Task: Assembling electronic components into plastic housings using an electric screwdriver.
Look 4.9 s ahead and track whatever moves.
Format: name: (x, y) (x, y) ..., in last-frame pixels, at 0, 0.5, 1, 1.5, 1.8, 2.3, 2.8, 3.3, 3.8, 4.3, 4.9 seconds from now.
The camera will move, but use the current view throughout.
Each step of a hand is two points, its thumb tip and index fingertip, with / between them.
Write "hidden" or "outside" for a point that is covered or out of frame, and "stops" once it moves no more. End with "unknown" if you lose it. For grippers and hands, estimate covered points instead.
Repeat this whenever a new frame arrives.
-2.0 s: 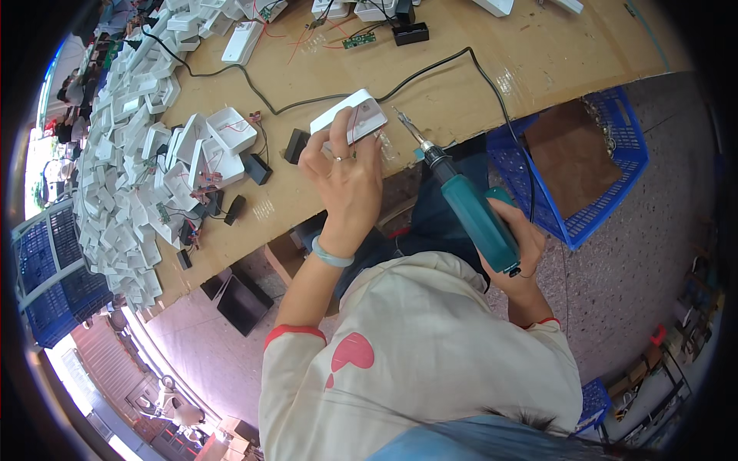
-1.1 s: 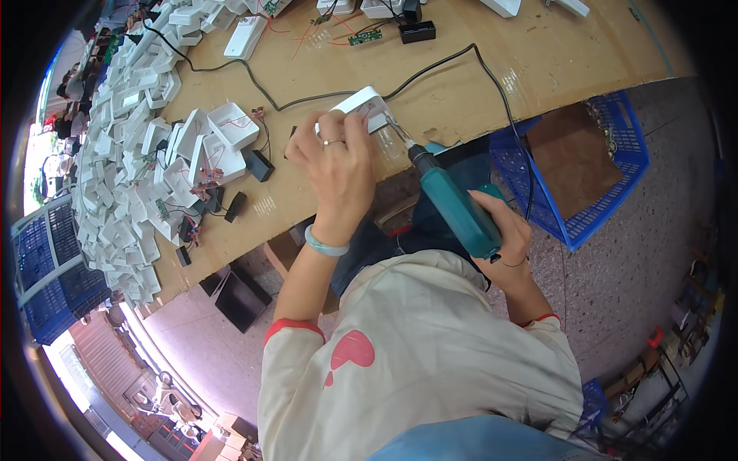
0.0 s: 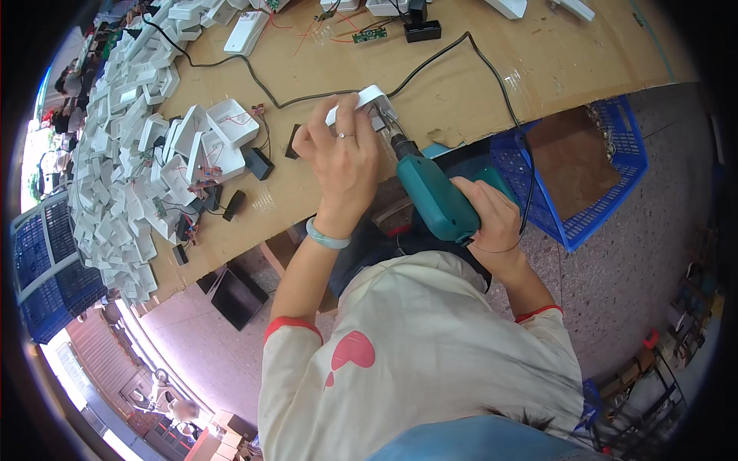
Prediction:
teal soldering gun: (434, 194) (435, 196) (440, 197) (451, 204) (465, 203) (467, 199) (469, 182) (517, 162) (510, 172) (519, 173) (510, 178)
white plastic housing: (360, 109) (359, 109) (359, 108) (360, 108) (360, 107) (274, 146) (261, 163) stops
white plastic housing: (244, 32) (244, 32) (244, 32) (244, 32) (244, 32) (244, 32) (250, 26) (373, 106) (384, 111) (372, 114) (372, 114)
wired circuit board with black box: (293, 141) (292, 141) (292, 141) (290, 143) (291, 142) (246, 136) (243, 143) (239, 150) stops
wired circuit board with black box: hidden hidden hidden hidden hidden hidden hidden hidden hidden (325, 15) (293, 100)
left hand: (362, 125)/(357, 114) (361, 125)/(357, 115) (361, 126)/(357, 114) (362, 119)/(356, 110) (357, 109)/(350, 103) (272, 144)/(263, 144) (259, 46)/(229, 39) (364, 126)/(354, 98) (379, 111)/(361, 86) (299, 39)/(290, 44) (215, 74)/(219, 74)
right hand: (446, 215)/(454, 180) (448, 215)/(456, 182) (451, 215)/(457, 182) (461, 221)/(467, 190) (473, 215)/(477, 190) (471, 211)/(477, 188) (466, 199)/(479, 178) (500, 177)/(516, 169) (496, 188)/(512, 172) (504, 182)/(520, 172) (497, 192)/(514, 178)

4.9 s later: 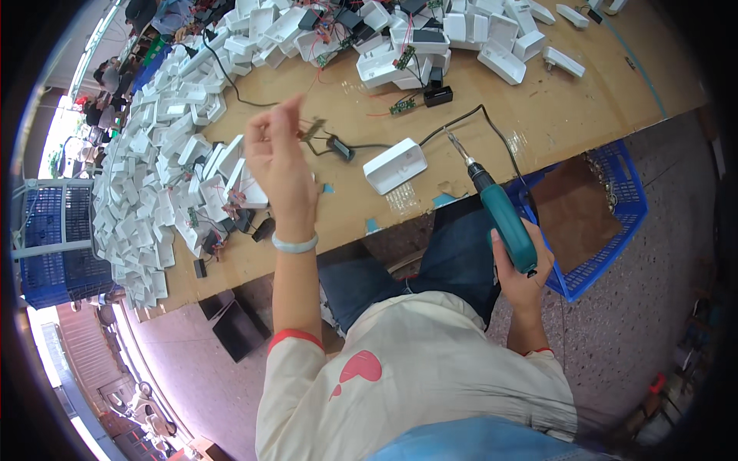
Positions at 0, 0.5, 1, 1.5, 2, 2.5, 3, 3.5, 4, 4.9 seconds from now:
teal soldering gun: (505, 221) (482, 242) (472, 234) (461, 224) (458, 222) (455, 224) (455, 226) (464, 235) (483, 241) (471, 236)
wired circuit board with black box: (334, 144) (336, 213) (344, 216) (346, 213) (346, 213) (346, 212) (347, 212) (346, 212) (390, 197) (348, 211)
left hand: (276, 110)/(278, 111) (398, 183)/(401, 169) (393, 179)/(397, 161) (393, 168)/(393, 161) (393, 170)/(395, 158) (396, 163)/(396, 156) (395, 167)/(394, 157) (394, 166)/(394, 157) (386, 163)/(370, 158) (400, 168)/(397, 164)
right hand: (495, 233)/(508, 221) (482, 254)/(491, 234) (476, 249)/(483, 225) (474, 242)/(475, 214) (472, 241)/(471, 212) (467, 242)/(472, 215) (464, 246)/(472, 217) (471, 251)/(477, 222) (486, 254)/(493, 229) (479, 251)/(483, 226)

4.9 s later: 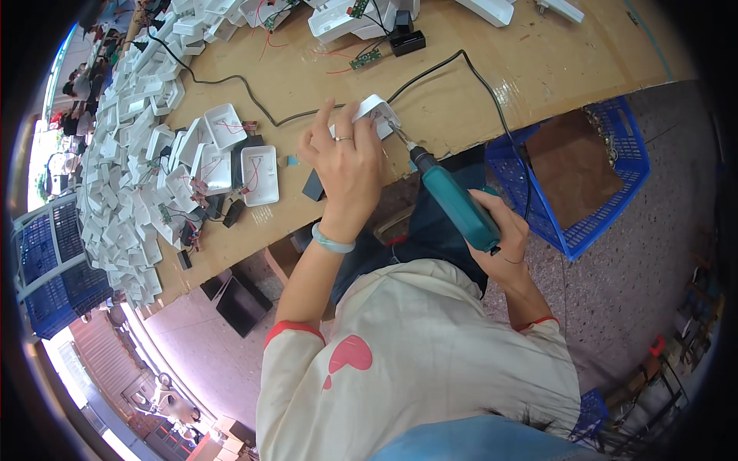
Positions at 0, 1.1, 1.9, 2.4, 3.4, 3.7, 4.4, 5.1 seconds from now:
teal soldering gun: (457, 203) (443, 194) (468, 209) (447, 191) (453, 200) (460, 202) (472, 206) (474, 192)
white plastic housing: (367, 119) (367, 119) (366, 119) (368, 118) (368, 118) (368, 118) (368, 119) (262, 140)
left hand: (370, 130)/(365, 126) (371, 128)/(366, 121) (371, 128)/(367, 122) (371, 127)/(366, 121) (372, 127)/(367, 121) (370, 128)/(367, 121) (383, 135)/(366, 118) (289, 128)/(246, 116)
right hand: (467, 219)/(470, 191) (458, 214)/(461, 184) (476, 225)/(477, 194) (466, 216)/(462, 180) (468, 220)/(467, 188) (472, 222)/(471, 189) (479, 219)/(482, 190) (474, 205)/(481, 183)

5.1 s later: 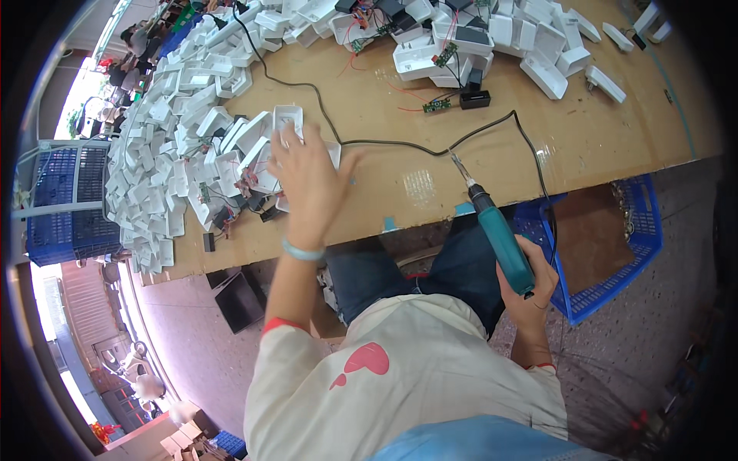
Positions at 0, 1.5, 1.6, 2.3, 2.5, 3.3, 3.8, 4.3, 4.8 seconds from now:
teal soldering gun: (503, 244) (551, 232) (554, 232) (545, 231) (539, 245) (478, 259) (474, 253) stops
white plastic housing: (323, 156) hidden hidden hidden hidden (318, 170) stops
wired circuit board with black box: (468, 100) (468, 100) (468, 100) (445, 99) (389, 134) (379, 148) stops
left hand: (348, 151)/(310, 129) (447, 27)/(425, 29) (450, 25)/(428, 27) (388, 37)/(394, 34) (358, 98)/(362, 90) (418, 186)/(421, 174) (419, 180)/(423, 171) stops
right hand: (500, 256)/(511, 237) (537, 244)/(554, 229) (539, 243)/(555, 229) (533, 242)/(548, 232) (521, 254)/(537, 243) (481, 276)/(492, 253) (483, 275)/(488, 245) (483, 276)/(489, 244) (477, 274)/(489, 249)

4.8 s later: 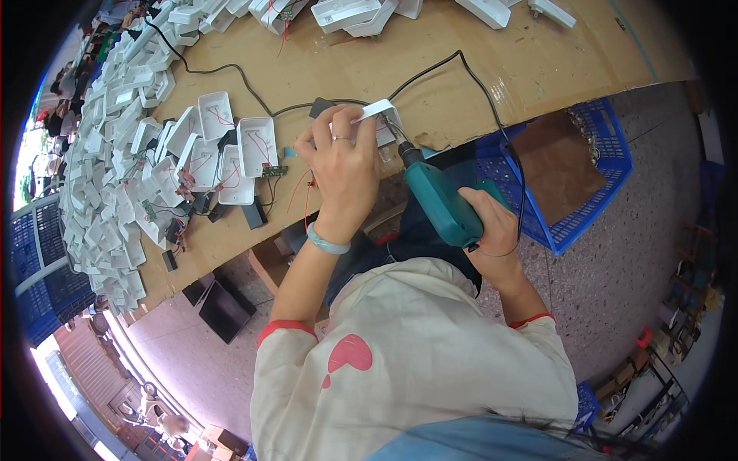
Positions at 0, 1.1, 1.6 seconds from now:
teal soldering gun: (441, 201) (454, 214) (455, 215)
right hand: (452, 220)/(459, 192) (455, 234)/(467, 198) (462, 232)/(468, 200)

